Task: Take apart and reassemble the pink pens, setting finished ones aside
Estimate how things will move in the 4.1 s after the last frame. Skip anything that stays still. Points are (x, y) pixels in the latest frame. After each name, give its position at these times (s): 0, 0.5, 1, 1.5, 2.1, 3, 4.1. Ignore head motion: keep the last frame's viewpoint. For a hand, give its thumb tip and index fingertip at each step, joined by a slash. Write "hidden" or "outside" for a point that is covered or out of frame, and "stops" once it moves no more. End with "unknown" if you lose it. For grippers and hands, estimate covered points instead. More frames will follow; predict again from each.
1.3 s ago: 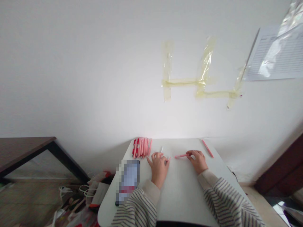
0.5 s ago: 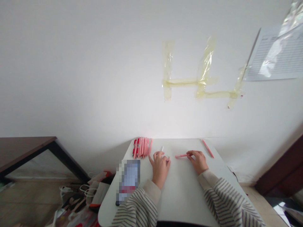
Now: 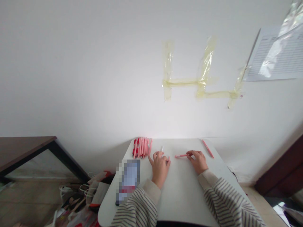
left hand: (169, 161)/(169, 162) (169, 161)/(168, 162) (172, 164)/(172, 163) (173, 165)/(173, 164) (172, 165)/(173, 164) (173, 166)/(174, 164) (171, 163)/(172, 164)

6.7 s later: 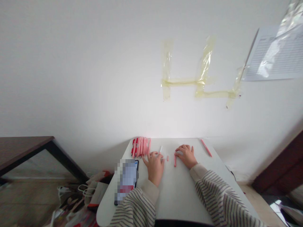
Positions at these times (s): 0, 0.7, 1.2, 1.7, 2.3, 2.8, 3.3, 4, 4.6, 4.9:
white pen refill: (160, 150) (160, 150) (160, 151) (161, 152) (169, 153) (172, 156) (173, 153) (176, 151) stops
pink pen grip section: hidden hidden (159, 155) (160, 156) (165, 155) (167, 158) (164, 155) (162, 154) stops
left hand: (163, 160)/(163, 158) (160, 159)/(161, 155) (159, 157)/(158, 157) (158, 157)/(158, 158) (164, 157)/(164, 157) (166, 158)/(166, 158) (162, 156)/(163, 156) stops
right hand: (175, 153)/(175, 152) (176, 152)/(175, 152) (178, 154)/(176, 153) (179, 157)/(177, 155) (180, 154)/(178, 151) (179, 155)/(177, 154) (182, 152)/(180, 152) (184, 151)/(182, 150) stops

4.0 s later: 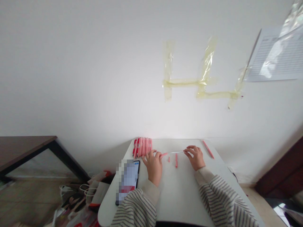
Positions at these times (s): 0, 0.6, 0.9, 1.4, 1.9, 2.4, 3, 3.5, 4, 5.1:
left hand: (160, 157)/(162, 156) (160, 156)/(160, 156) (161, 156)/(160, 159) (161, 158)/(160, 160) (162, 159)/(160, 160) (167, 160)/(167, 155) (165, 159)/(166, 159) stops

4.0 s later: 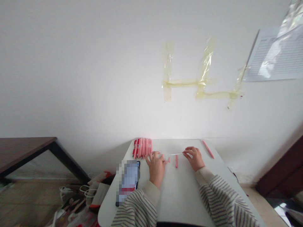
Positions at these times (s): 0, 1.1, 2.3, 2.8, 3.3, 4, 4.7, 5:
white pen refill: (176, 154) (176, 154) (174, 156) (174, 159) (172, 156) (165, 158) stops

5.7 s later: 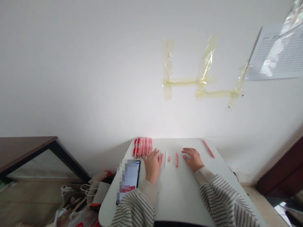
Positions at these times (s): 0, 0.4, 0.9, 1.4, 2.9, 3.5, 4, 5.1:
white pen refill: (166, 159) (166, 159) (166, 159) (166, 159) (168, 157) (172, 158) (173, 156) (178, 151)
left hand: (159, 156)/(160, 151) (159, 158)/(162, 156) (159, 158)/(162, 157) (158, 158)/(161, 156) (165, 160)/(166, 161) (168, 160)/(169, 160) (168, 161)/(167, 157) (167, 161)/(168, 162)
right hand: (184, 156)/(181, 153) (184, 156)/(181, 153) (184, 156)/(181, 153) (185, 155)/(181, 152) (174, 161)/(170, 158) (180, 155)/(176, 153) (181, 154)/(179, 154) (186, 151)/(185, 151)

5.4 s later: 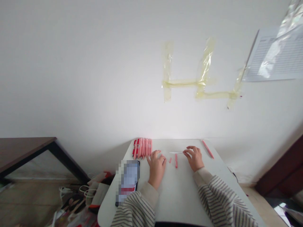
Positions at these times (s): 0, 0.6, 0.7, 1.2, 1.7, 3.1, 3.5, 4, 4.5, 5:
white pen refill: (177, 153) (174, 155) (174, 155) (174, 157) (173, 158) (175, 154) (175, 155) (174, 157) (174, 158) (173, 160)
pink pen grip section: hidden hidden hidden hidden hidden (163, 157) (164, 158) (167, 159) (169, 160) (170, 161)
right hand: (185, 152)/(183, 152) (184, 153)/(182, 154) (184, 154)/(182, 154) (182, 154)/(180, 155) (181, 157)/(178, 157) (183, 155)/(181, 155) (183, 155)/(180, 155) (181, 156)/(178, 155) (180, 157)/(176, 156) (179, 158)/(175, 158)

